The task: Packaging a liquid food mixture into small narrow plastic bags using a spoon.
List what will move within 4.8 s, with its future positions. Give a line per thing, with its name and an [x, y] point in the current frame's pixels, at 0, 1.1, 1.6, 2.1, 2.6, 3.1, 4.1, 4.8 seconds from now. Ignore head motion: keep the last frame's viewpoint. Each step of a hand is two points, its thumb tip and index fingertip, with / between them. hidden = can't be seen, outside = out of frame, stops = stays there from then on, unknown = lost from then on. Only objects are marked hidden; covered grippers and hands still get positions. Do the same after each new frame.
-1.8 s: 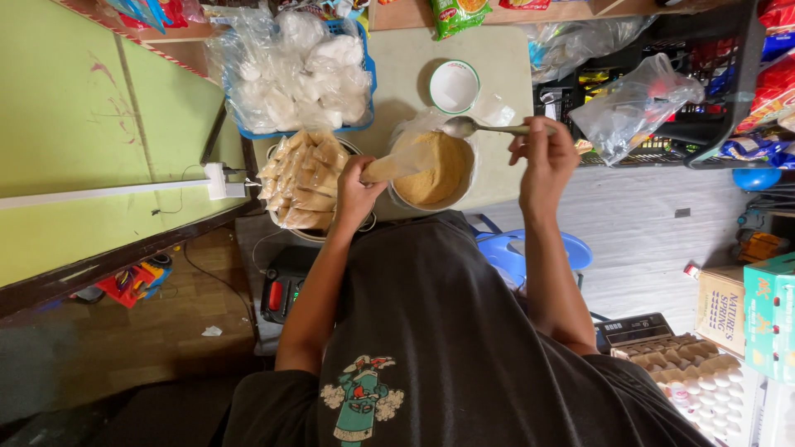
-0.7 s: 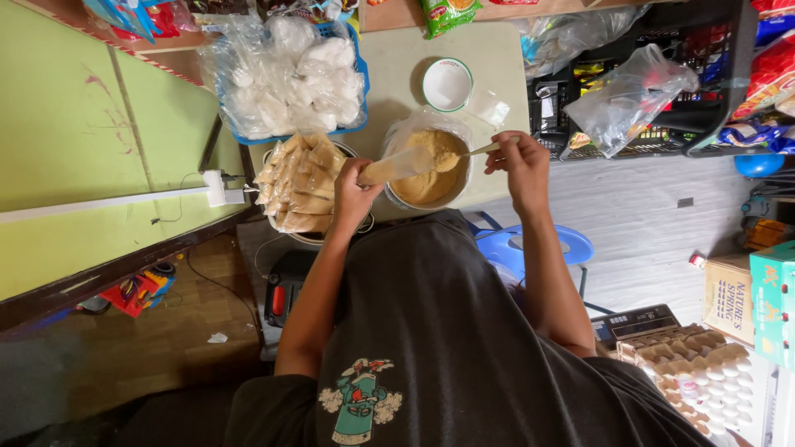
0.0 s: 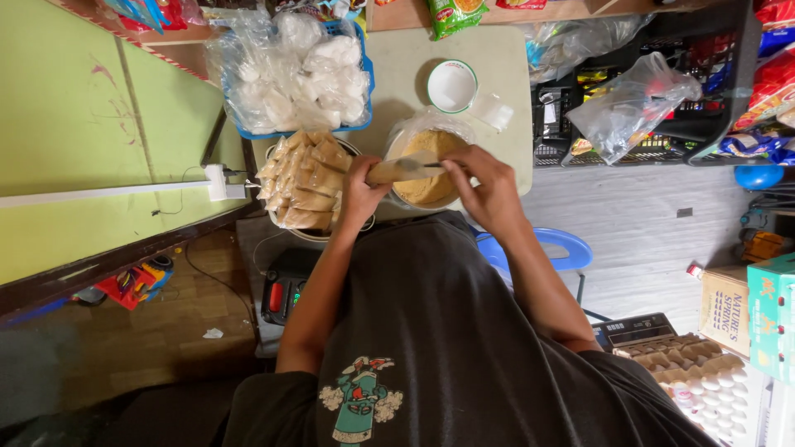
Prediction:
metal spoon: [435, 165] [448, 161] [495, 150] [491, 140] [447, 168] hidden hidden hidden
narrow plastic bag of tan mixture: [393, 171] [395, 166] [402, 164] [400, 165] [403, 167] [414, 161] [417, 149] [410, 168]
left hand: [389, 180]/[380, 163] [382, 176]/[370, 163] [388, 176]/[378, 161] [387, 178]/[376, 163] [390, 177]/[379, 163] [401, 179]/[389, 161] [408, 156]/[412, 147] [406, 149]/[408, 143]
right hand: [443, 167]/[441, 161] [467, 151]/[461, 152] [534, 135]/[523, 137] [536, 135]/[525, 134] [444, 157]/[448, 157] [416, 177]/[416, 158] [425, 169]/[425, 137] [417, 188]/[412, 169]

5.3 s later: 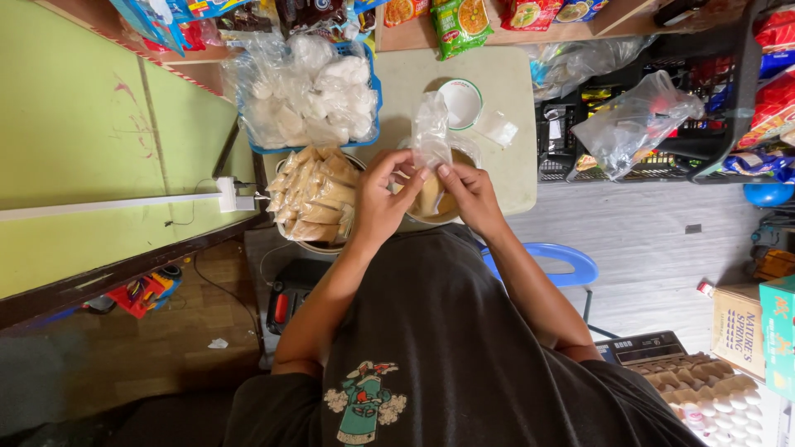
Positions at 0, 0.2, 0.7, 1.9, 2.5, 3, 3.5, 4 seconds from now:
narrow plastic bag of tan mixture: [429, 164] [429, 164] [430, 167] [432, 187] [425, 169] [422, 168] [423, 177] [420, 181]
left hand: [428, 174]/[419, 154] [425, 166]/[421, 156] [425, 174]/[423, 161] [430, 193]/[435, 158] [430, 194]/[421, 150] [430, 189]/[416, 142] [418, 174]/[412, 149] [409, 169]/[409, 156]
right hand: [442, 170]/[432, 178] [442, 169]/[430, 171] [442, 167]/[431, 168] [449, 174]/[437, 171] [434, 198]/[436, 159] [436, 198]/[437, 157] [428, 209]/[432, 161] [426, 206]/[428, 165]

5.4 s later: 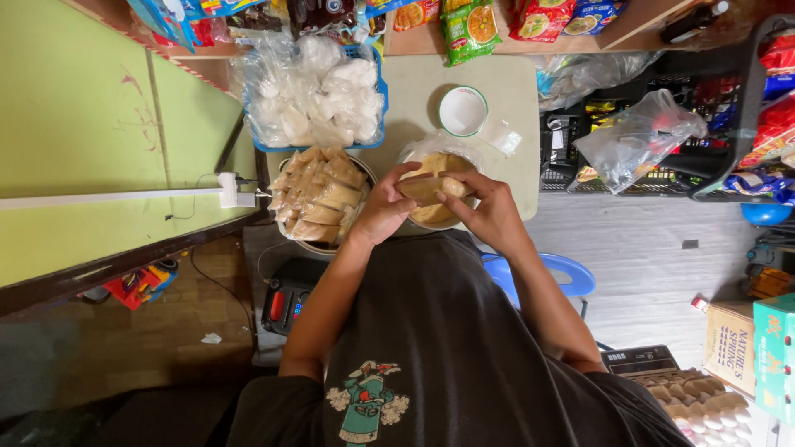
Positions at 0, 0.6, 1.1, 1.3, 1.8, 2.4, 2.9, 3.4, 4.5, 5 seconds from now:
narrow plastic bag of tan mixture: [430, 187] [408, 187] [355, 171] [351, 182] [351, 180] hidden hidden hidden hidden hidden
left hand: [416, 205]/[421, 165] [401, 199]/[400, 172] [353, 177]/[346, 165] [354, 182]/[344, 170] [356, 176]/[344, 155] [418, 139]/[411, 137] [442, 146]/[441, 135] [435, 150]/[433, 145] [465, 91]/[464, 85] [463, 97]/[455, 89]
right hand: [443, 197]/[444, 177] [415, 197]/[415, 177] [415, 176]/[411, 167] [427, 183]/[422, 176] [449, 186]/[445, 180] [514, 143]/[509, 141] [500, 101]/[510, 83] [502, 109]/[507, 101] [507, 112]/[510, 117] [526, 106]/[528, 105]

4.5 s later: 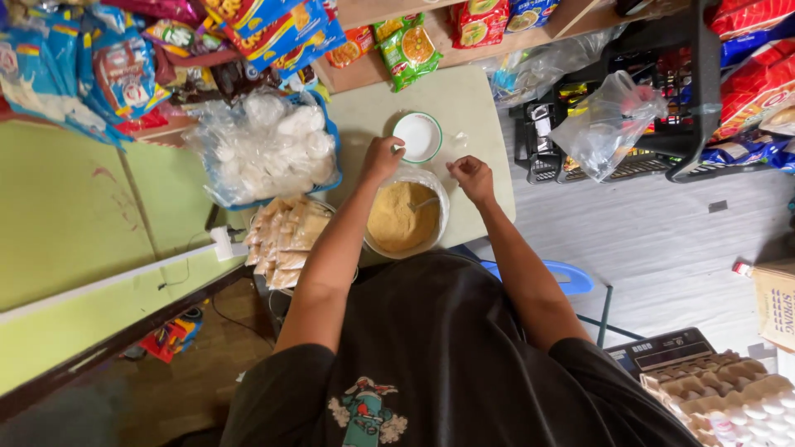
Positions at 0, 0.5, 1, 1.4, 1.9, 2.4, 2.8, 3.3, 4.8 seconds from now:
metal spoon: [425, 202] [425, 202] [425, 202] hidden hidden hidden hidden hidden [397, 212]
narrow clear plastic bag: [447, 171] [456, 161] [482, 169] [421, 223] [392, 242] [392, 246] [384, 245] [372, 256] [331, 254]
left hand: [404, 149]/[402, 143] [406, 151]/[398, 143] [410, 154]/[398, 137] [424, 234]/[419, 218] [387, 252]/[383, 237] [373, 260]/[371, 253] [362, 266]/[352, 253] [390, 271]/[364, 242] [335, 267]/[324, 259]
right hand: [448, 164]/[453, 168] [464, 157]/[466, 156] [515, 156]/[518, 155] [433, 210]/[430, 207] [400, 265]/[401, 243] [412, 252]/[413, 241] [410, 237]/[411, 234] [381, 251]/[380, 245] [383, 215]/[378, 209]

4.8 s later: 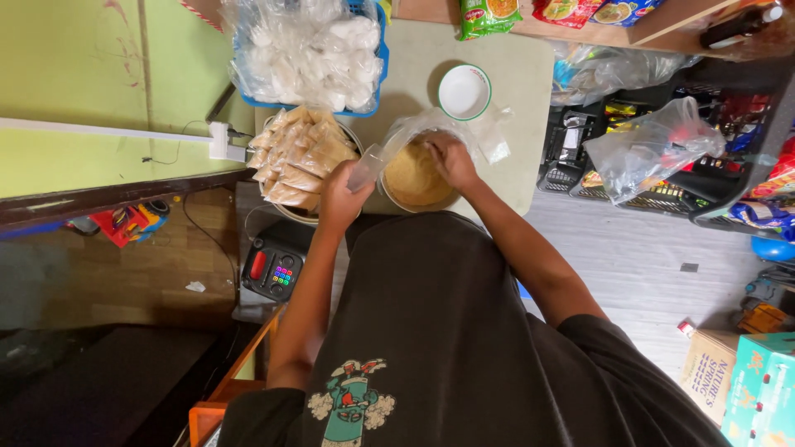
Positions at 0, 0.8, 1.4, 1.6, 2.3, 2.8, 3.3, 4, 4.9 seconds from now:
metal spoon: [435, 153] [462, 152] [431, 165] [465, 138] [444, 159] [462, 152] [459, 141] [433, 163] [442, 159]
narrow clear plastic bag: [371, 164] [393, 170] stops
left hand: [371, 179]/[364, 166] [390, 176]/[381, 165] [400, 185]/[395, 165] [396, 183]/[387, 166] [394, 186]/[386, 170] [398, 185]/[393, 168] [397, 181]/[388, 164] [394, 182]/[385, 165] [402, 185]/[392, 167]
right hand: [429, 146]/[425, 138] [489, 139]/[482, 141] [450, 165]/[447, 161] [496, 132]/[488, 131] [453, 150]/[449, 152] [491, 139]/[483, 141] [492, 135]/[484, 135] [442, 154]/[439, 157] [464, 163]/[461, 159]

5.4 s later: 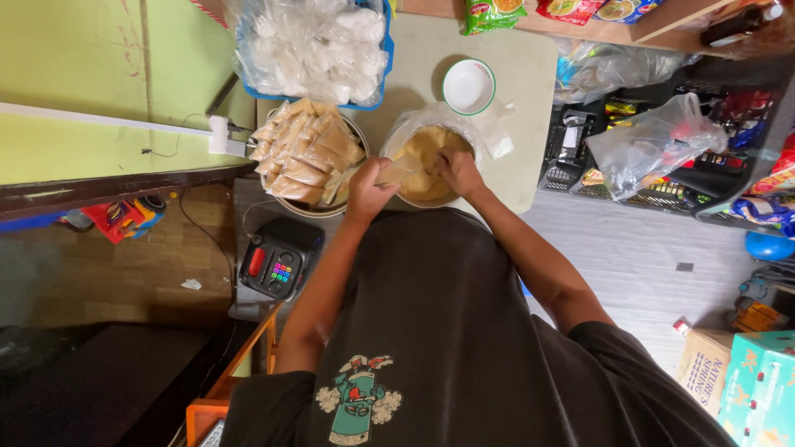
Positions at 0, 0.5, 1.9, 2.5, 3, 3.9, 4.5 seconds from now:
metal spoon: [436, 166] [460, 151] [433, 164] [472, 144] [433, 162] [444, 144] [445, 160]
right hand: [439, 157]/[438, 155] [483, 136]/[476, 139] [429, 152]/[427, 152] [504, 125]/[493, 131] [444, 162]/[440, 156] [461, 136]/[456, 134] [459, 147]/[454, 150]

